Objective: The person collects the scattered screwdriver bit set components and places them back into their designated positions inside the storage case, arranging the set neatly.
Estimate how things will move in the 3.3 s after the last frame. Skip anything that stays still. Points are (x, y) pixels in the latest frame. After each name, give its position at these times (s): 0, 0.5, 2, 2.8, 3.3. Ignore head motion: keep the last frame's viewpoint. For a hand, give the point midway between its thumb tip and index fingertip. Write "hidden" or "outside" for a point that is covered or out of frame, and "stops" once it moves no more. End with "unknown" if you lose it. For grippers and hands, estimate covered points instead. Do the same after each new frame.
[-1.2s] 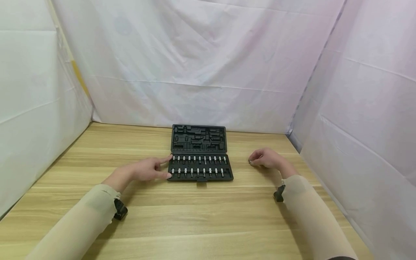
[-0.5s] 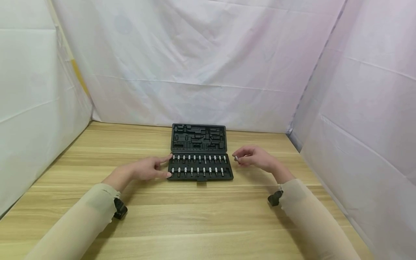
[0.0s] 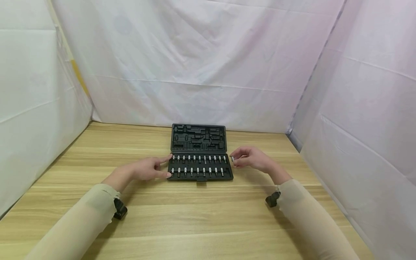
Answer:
small silver screwdriver bit socket: (233, 160) (229, 168) stops
right hand: (233, 161) (228, 168) (226, 168) (229, 142) (227, 129)

